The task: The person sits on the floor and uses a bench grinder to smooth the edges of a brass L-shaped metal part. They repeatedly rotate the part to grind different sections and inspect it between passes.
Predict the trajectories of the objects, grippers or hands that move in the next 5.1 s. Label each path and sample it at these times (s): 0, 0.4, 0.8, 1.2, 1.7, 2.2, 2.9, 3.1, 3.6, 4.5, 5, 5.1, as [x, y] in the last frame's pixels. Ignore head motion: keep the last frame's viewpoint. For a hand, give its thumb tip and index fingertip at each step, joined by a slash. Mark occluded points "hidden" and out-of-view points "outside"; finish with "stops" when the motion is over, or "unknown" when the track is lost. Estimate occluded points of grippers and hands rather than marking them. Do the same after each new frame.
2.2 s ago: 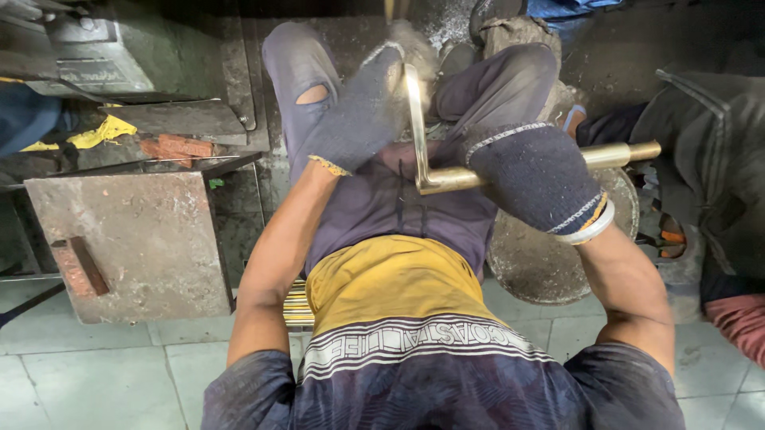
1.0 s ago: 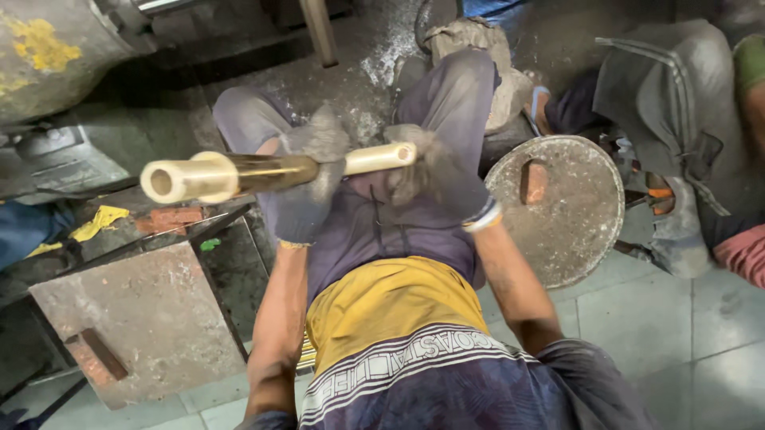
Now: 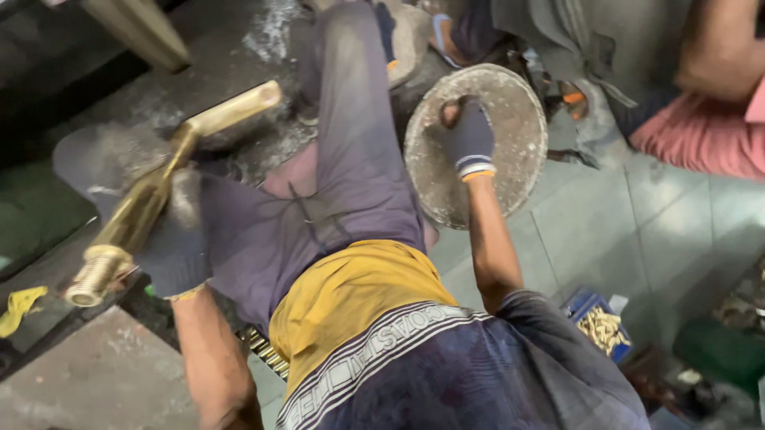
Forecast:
brass L-shaped part: [155, 185] [153, 164] [152, 166] [131, 167] [145, 141] [141, 143] [161, 171] [168, 193] [178, 203] [164, 214] [152, 164] [146, 147]
reddish polishing compound block: [451, 115] [450, 117] [313, 134] [228, 131] [198, 114] [198, 106] [449, 117] [449, 124] [449, 142] stops
dirty grey rag: [126, 146] [130, 127] [117, 138] [93, 134] [108, 108] [103, 111] [132, 143] [142, 156] [129, 182] [177, 157] [160, 123] [156, 112]
left hand: [191, 180]/[145, 172] [186, 165]/[140, 158] [174, 161]/[157, 158] [160, 157]/[113, 137] [160, 145]/[125, 117] [158, 133]/[122, 115] [188, 179]/[157, 162] [199, 191]/[178, 177] [211, 224]/[175, 195] [221, 199]/[201, 183] [204, 167]/[200, 161] [201, 156]/[200, 153]
right hand: [432, 119]/[462, 95] [445, 115]/[449, 94] [324, 155]/[305, 98] [245, 152]/[217, 108] [205, 132]/[190, 109] [205, 132]/[188, 101] [432, 123]/[455, 116] [437, 131]/[455, 119] [308, 157]/[284, 157] [308, 187]/[294, 142] [282, 147]/[278, 118] [274, 138]/[279, 124]

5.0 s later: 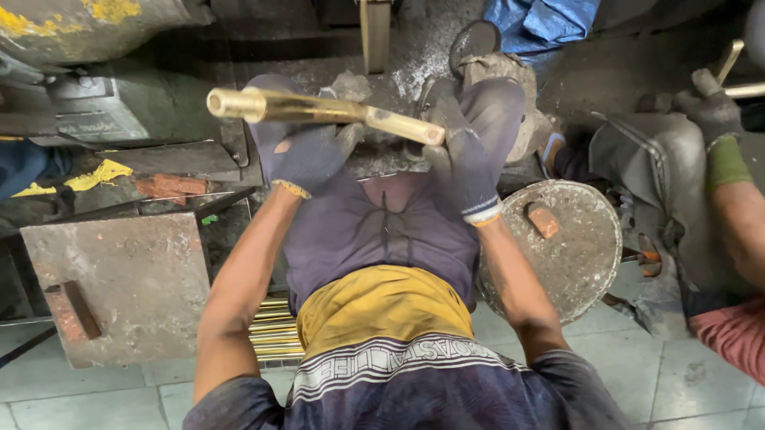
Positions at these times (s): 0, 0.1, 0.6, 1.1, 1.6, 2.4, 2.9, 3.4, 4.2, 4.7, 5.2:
brass L-shaped part: [329, 111] [328, 98] [331, 74] [326, 66] [313, 62] [339, 43] [332, 44] [313, 42] [339, 38] [321, 38] [322, 37]
dirty grey rag: [348, 87] [346, 79] [348, 63] [345, 58] hidden hidden hidden hidden hidden hidden hidden
left hand: [358, 134]/[352, 129] [355, 125]/[351, 124] [358, 97]/[348, 102] [357, 91]/[352, 93] [346, 89]/[341, 93] [357, 82]/[351, 62] [347, 80]/[340, 59] [332, 80]/[324, 62] [355, 76]/[346, 61] [338, 75]/[325, 64] [341, 76]/[328, 60]
right hand: [431, 147]/[443, 125] [424, 138]/[434, 130] [424, 113]/[436, 109] [421, 104]/[428, 95] [407, 100]/[415, 91] [420, 99]/[424, 83] [412, 94]/[417, 80] [395, 90]/[402, 89] [415, 90]/[424, 87] [397, 87]/[402, 88] [400, 85]/[405, 85]

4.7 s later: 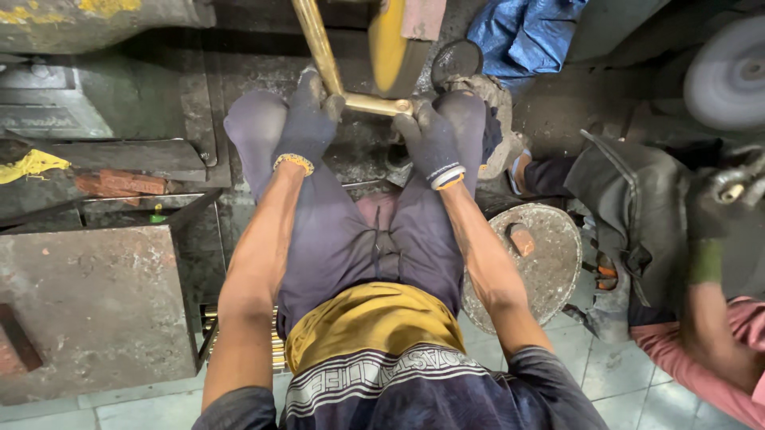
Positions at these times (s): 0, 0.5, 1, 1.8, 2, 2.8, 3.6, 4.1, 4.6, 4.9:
brass L-shaped part: [325, 60] [326, 58] [345, 64] [325, 57] [323, 58] [335, 166] [341, 174] [343, 116] [349, 68] [347, 63]
dirty grey rag: hidden hidden hidden hidden hidden [379, 106] [383, 104] [353, 93] hidden hidden
left hand: [339, 98]/[326, 85] [341, 98]/[329, 81] [360, 101]/[351, 88] [342, 99]/[327, 80] [340, 97]/[325, 74] [369, 168]/[364, 149] [376, 167]/[367, 158] [360, 146]/[347, 144] [356, 99]/[348, 87] [353, 95]/[346, 85]
right hand: [399, 115]/[403, 116] [402, 114]/[405, 113] [419, 121]/[435, 123] [402, 116]/[401, 114] [401, 114]/[398, 112] [421, 223]/[418, 206] [443, 224]/[433, 201] [436, 160]/[419, 164] [426, 109]/[419, 118] [423, 104]/[418, 112]

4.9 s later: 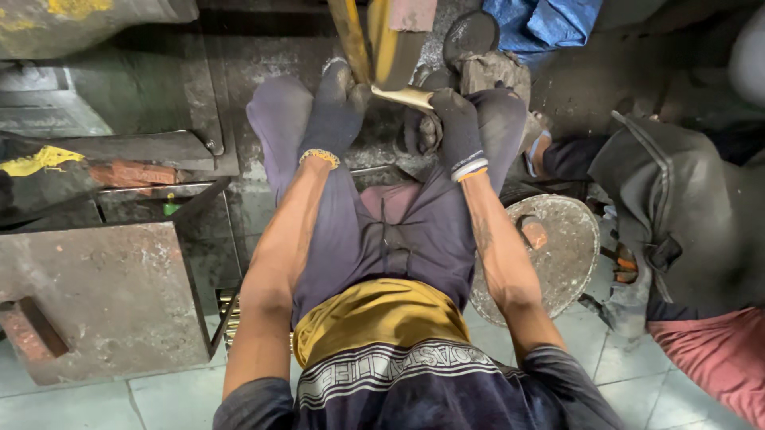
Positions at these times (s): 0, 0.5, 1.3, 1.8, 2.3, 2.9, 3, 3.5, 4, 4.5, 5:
brass L-shaped part: [356, 54] [358, 51] [341, 181] [305, 186] [299, 84] [306, 60] [309, 62] [298, 63] [292, 70] [285, 116] [310, 195]
dirty grey rag: hidden hidden [364, 118] [342, 132] [324, 76] [329, 62] [330, 61] [323, 66] [322, 84] [316, 98] [351, 134]
left hand: [363, 88]/[356, 78] [366, 88]/[356, 80] [370, 173]/[366, 158] [359, 179]/[350, 166] [338, 112]/[326, 99] [339, 90]/[328, 67] [341, 88]/[331, 65] [334, 91]/[326, 70] [338, 105]/[327, 85] [344, 131]/[329, 131] [376, 175]/[362, 158]
right hand: [437, 97]/[432, 106] [439, 98]/[433, 105] [458, 204]/[450, 184] [441, 209]/[438, 175] [409, 145]/[406, 116] [403, 117]/[400, 97] [402, 114]/[399, 97] [401, 111]/[393, 101] [401, 106]/[389, 98] [416, 144]/[407, 122] [445, 198]/[438, 169]

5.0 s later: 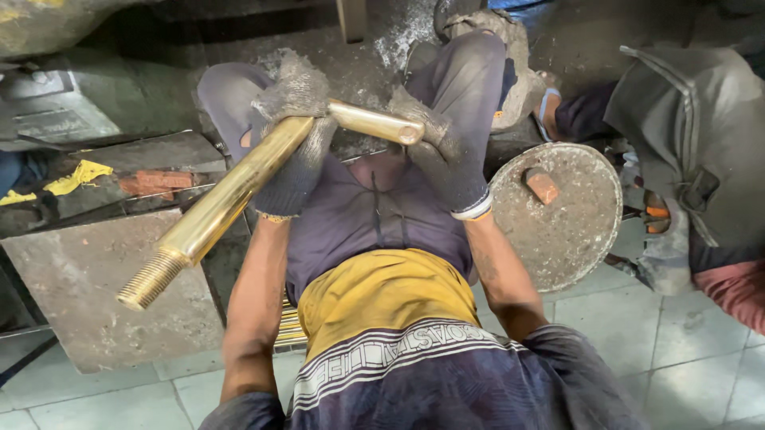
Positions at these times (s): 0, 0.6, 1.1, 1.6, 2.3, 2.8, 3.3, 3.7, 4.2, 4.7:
brass L-shaped part: [269, 155] [314, 109] [324, 51] [338, 27] [307, 130] [282, 109] [417, 133] [508, 149] [442, 87] [384, 46]
reddish polishing compound block: [541, 185] [541, 185] [541, 185] [541, 185] [541, 185] [541, 185] [541, 185] [541, 185] [544, 172] [546, 157]
dirty grey rag: [296, 86] [309, 82] hidden hidden [339, 76] [231, 78] [448, 94] [360, 146] [342, 119] [306, 93]
left hand: [331, 126]/[314, 110] [329, 113]/[310, 105] [336, 84]/[318, 71] [347, 58]/[331, 36] [355, 125]/[345, 100] [272, 113]/[264, 106] [451, 166]/[448, 117] [349, 118]/[364, 106] [324, 112]/[318, 95] [285, 68]/[285, 59]
right hand: [411, 144]/[400, 115] [373, 76]/[358, 66] [372, 52]/[357, 51] [374, 56]/[359, 52] [439, 101]/[424, 85] [408, 166]/[404, 157] [398, 158]/[413, 123] [450, 148]/[464, 136] [517, 144]/[535, 126] [552, 160]/[561, 149]

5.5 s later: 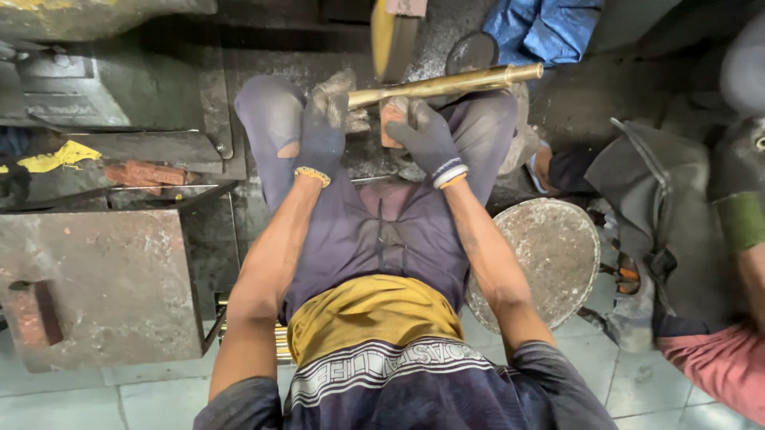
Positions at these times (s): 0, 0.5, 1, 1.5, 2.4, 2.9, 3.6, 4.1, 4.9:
brass L-shaped part: [436, 86] [444, 80] [441, 91] [451, 115] [451, 104] [450, 71] [456, 65] [424, 49] [423, 47]
reddish polishing compound block: [393, 123] [385, 111] [456, 127] [483, 179] [521, 253] stops
dirty grey rag: [344, 105] [345, 94] [348, 108] [356, 131] [351, 148] [347, 125] [364, 118] [350, 116] [358, 114]
left hand: [343, 97]/[346, 83] [346, 96]/[349, 76] [345, 97]/[349, 80] [348, 119]/[355, 109] [346, 123]/[348, 126] [338, 104]/[341, 106] [358, 96]/[356, 96] [336, 93]/[331, 90] [346, 91]/[347, 96]
right hand: [392, 125]/[404, 122] [382, 115]/[391, 110] [469, 134]/[471, 131] [529, 220]/[543, 219] [406, 122]/[404, 118] [401, 100]/[403, 92] [415, 96]/[416, 79] [399, 89]/[400, 84] [406, 81]/[408, 79]

